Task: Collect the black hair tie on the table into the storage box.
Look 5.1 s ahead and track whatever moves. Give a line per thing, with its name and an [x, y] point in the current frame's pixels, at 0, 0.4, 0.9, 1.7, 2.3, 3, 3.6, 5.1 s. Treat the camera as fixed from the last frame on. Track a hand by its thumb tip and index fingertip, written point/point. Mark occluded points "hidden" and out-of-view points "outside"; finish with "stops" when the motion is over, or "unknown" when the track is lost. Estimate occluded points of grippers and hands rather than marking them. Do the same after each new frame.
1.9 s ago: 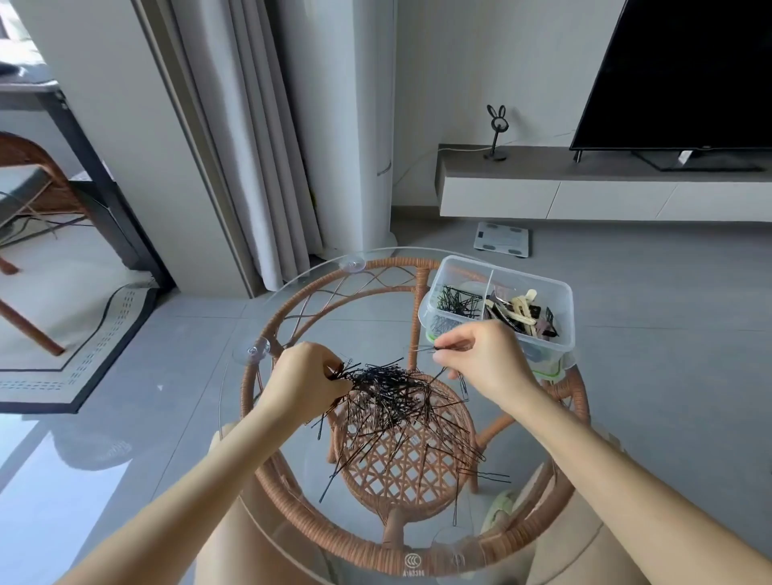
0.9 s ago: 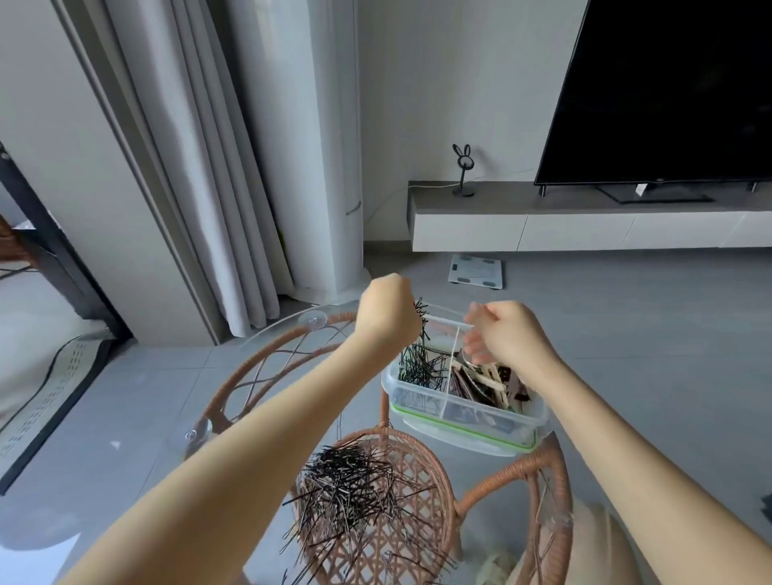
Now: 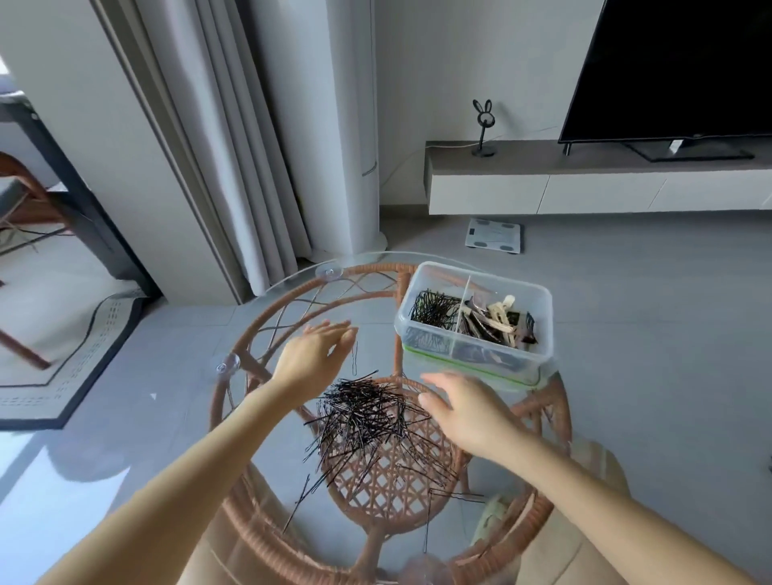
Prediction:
pile of black hairpins: [362, 416] [347, 445] [356, 445] [364, 444] [361, 437] [352, 436] [352, 436] [331, 443]
bunch of black hairpins: hidden hidden hidden hidden hidden [329, 371] [353, 323] hidden
left hand: [353, 331]/[356, 324] [357, 387]/[379, 386] [305, 448]/[292, 442] [363, 512]/[349, 398] [334, 448]/[343, 415] [325, 379]/[330, 357] [354, 324]/[356, 308] [310, 378]/[307, 354]
right hand: [420, 389]/[416, 371] [361, 430]/[352, 404] [450, 511]/[468, 481] [385, 540]/[410, 409] [405, 442]/[395, 415] [436, 347]/[433, 338] [433, 288]/[432, 289] [344, 423]/[335, 394]

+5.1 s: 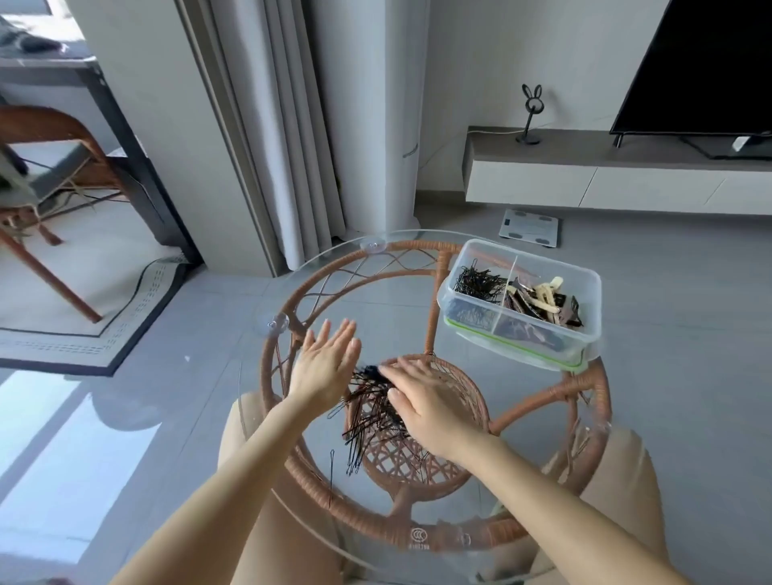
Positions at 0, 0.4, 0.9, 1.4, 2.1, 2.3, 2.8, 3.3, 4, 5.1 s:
pile of black hairpins: [374, 400] [392, 414] [412, 417] [397, 409] [406, 394] [403, 404] [403, 404] [403, 404] [403, 404] [407, 414]
bunch of black hairpins: hidden hidden hidden hidden [369, 381] [371, 358] [395, 299] [454, 236] hidden hidden
bunch of black hairpins: hidden hidden hidden hidden [439, 383] [448, 353] [497, 246] hidden hidden hidden
left hand: [358, 339]/[353, 318] [338, 379]/[348, 365] [369, 354]/[370, 342] [381, 450]/[394, 366] [374, 387]/[366, 380] [368, 361]/[364, 362] [389, 303]/[381, 320] [448, 239]/[438, 259] [492, 282]/[477, 283] [396, 354]/[407, 350]
right hand: [391, 381]/[381, 356] [497, 400]/[480, 381] [430, 381]/[420, 370] [398, 444]/[420, 368] [447, 385]/[443, 376] [460, 363]/[455, 358] [504, 259]/[498, 269] [518, 265]/[508, 275] [528, 290]/[519, 289] [412, 384]/[400, 367]

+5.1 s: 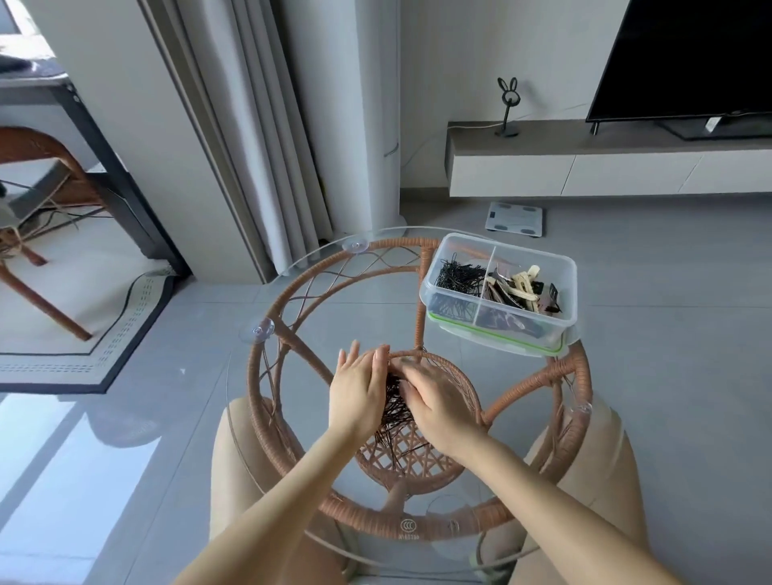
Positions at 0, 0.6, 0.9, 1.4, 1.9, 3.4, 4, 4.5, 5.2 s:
pile of black hairpins: [396, 408] [407, 407] [406, 403] [397, 391] [399, 401] [399, 401] [405, 422] [409, 422] [401, 419]
bunch of black hairpins: hidden hidden hidden [361, 380] [377, 309] hidden hidden hidden hidden
bunch of black hairpins: hidden hidden hidden [436, 372] [470, 305] hidden hidden hidden hidden
left hand: [380, 350]/[391, 345] [422, 455]/[379, 384] [402, 430]/[383, 401] [363, 383]/[365, 382] [369, 312]/[373, 310] [399, 312]/[398, 316] [389, 385]/[406, 382] [368, 441]/[371, 402] [401, 446]/[392, 394]
right hand: [397, 378]/[386, 362] [406, 458]/[421, 369] [409, 409]/[408, 379] [425, 374]/[422, 363] [459, 296]/[463, 318] [460, 353]/[449, 341] [435, 401]/[417, 378] [419, 454]/[441, 394] [402, 435]/[409, 393]

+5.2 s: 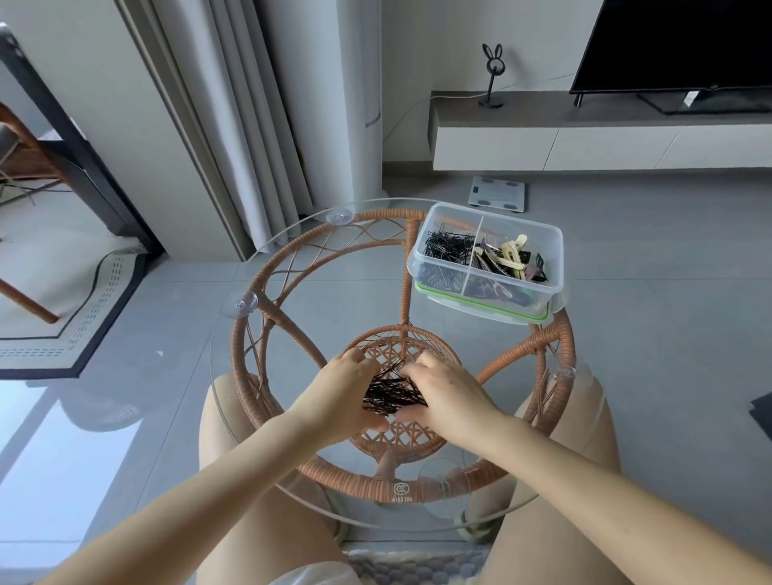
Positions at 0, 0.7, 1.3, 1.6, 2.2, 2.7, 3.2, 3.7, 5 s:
bunch of black hairpins: hidden [359, 360] [373, 278] [402, 240] hidden hidden hidden hidden hidden
bunch of black hairpins: hidden [406, 365] [459, 257] [447, 230] hidden hidden hidden hidden hidden
left hand: [392, 417]/[382, 366] [362, 363]/[358, 353] [375, 284]/[373, 288] [401, 243]/[396, 259] [448, 238]/[449, 242] [446, 238]/[443, 245] [382, 312]/[384, 315] [374, 336]/[380, 331] [381, 415]/[376, 358]
right hand: [392, 405]/[398, 365] [414, 366]/[403, 353] [466, 264]/[462, 251] [458, 235]/[458, 241] [496, 237]/[495, 254] [490, 262]/[498, 288] [468, 348]/[479, 346] [428, 308]/[424, 307] [397, 427]/[393, 362]

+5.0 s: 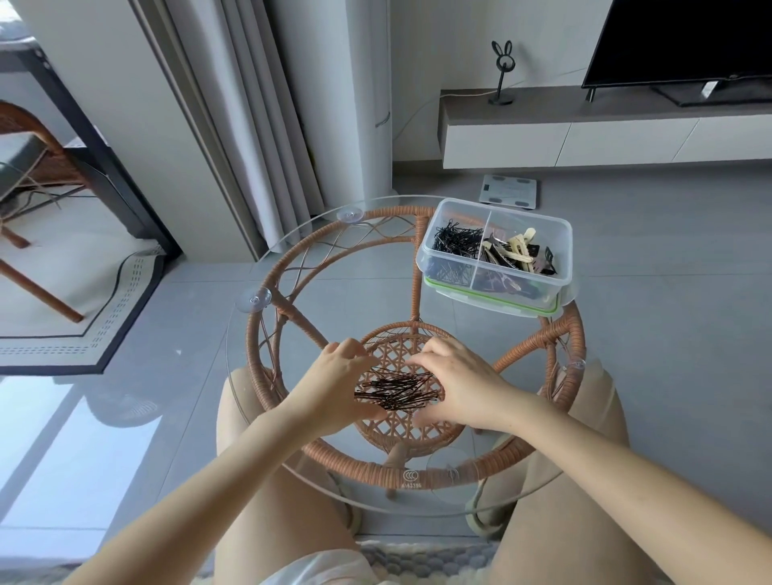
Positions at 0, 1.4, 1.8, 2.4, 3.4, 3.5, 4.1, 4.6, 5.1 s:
pile of black hairpins: [398, 391] [398, 385] [398, 385] [398, 385] [401, 384] [404, 383] [409, 275] hidden hidden
left hand: [390, 406]/[385, 350] [441, 220]/[435, 233] [444, 233]/[447, 228] [395, 356]/[388, 339] [366, 385]/[380, 371] [369, 387]/[379, 376] [410, 292]/[403, 298] [443, 217]/[442, 221] [412, 246]/[418, 253]
right hand: [406, 417]/[402, 354] [460, 208]/[462, 212] [469, 222]/[467, 235] [480, 402]/[463, 361] [426, 362]/[417, 362] [428, 366]/[417, 363] [483, 232]/[497, 247] [477, 228]/[470, 234] [430, 367]/[436, 367]

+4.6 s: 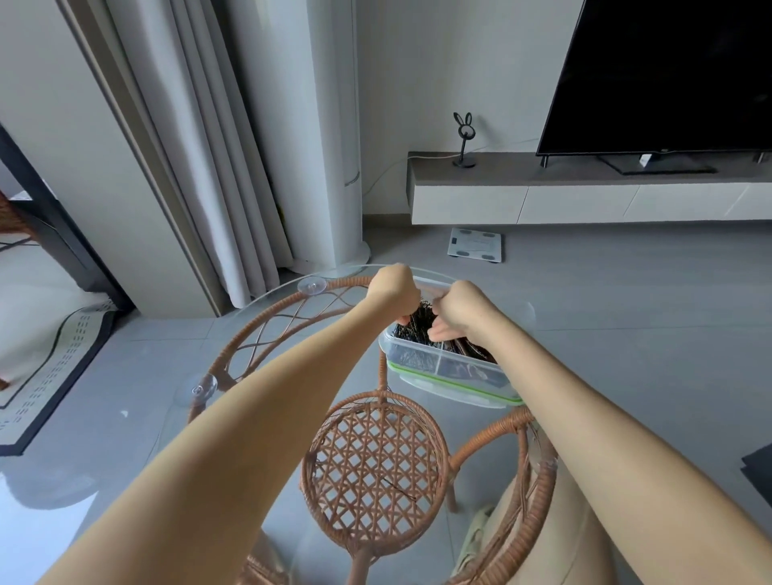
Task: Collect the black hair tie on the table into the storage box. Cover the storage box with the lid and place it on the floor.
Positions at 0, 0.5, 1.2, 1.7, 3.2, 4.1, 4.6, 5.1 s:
clear plastic storage box: [452, 343] [459, 344] [395, 469] [384, 476] stops
green-rimmed lid with flower print: [452, 387] [452, 387] [452, 387] [459, 356] [385, 465] stops
left hand: [406, 298]/[403, 306] [373, 330]/[379, 341] [299, 471]/[289, 477] [314, 379]/[302, 395] [306, 415]/[296, 392] [306, 415]/[299, 392] stops
right hand: [441, 310]/[435, 315] [392, 475]/[400, 472] [359, 401]/[367, 416] [520, 382]/[535, 387] [512, 446]/[465, 423] [470, 439]/[485, 408] [477, 444]/[485, 407] [469, 446]/[479, 408]

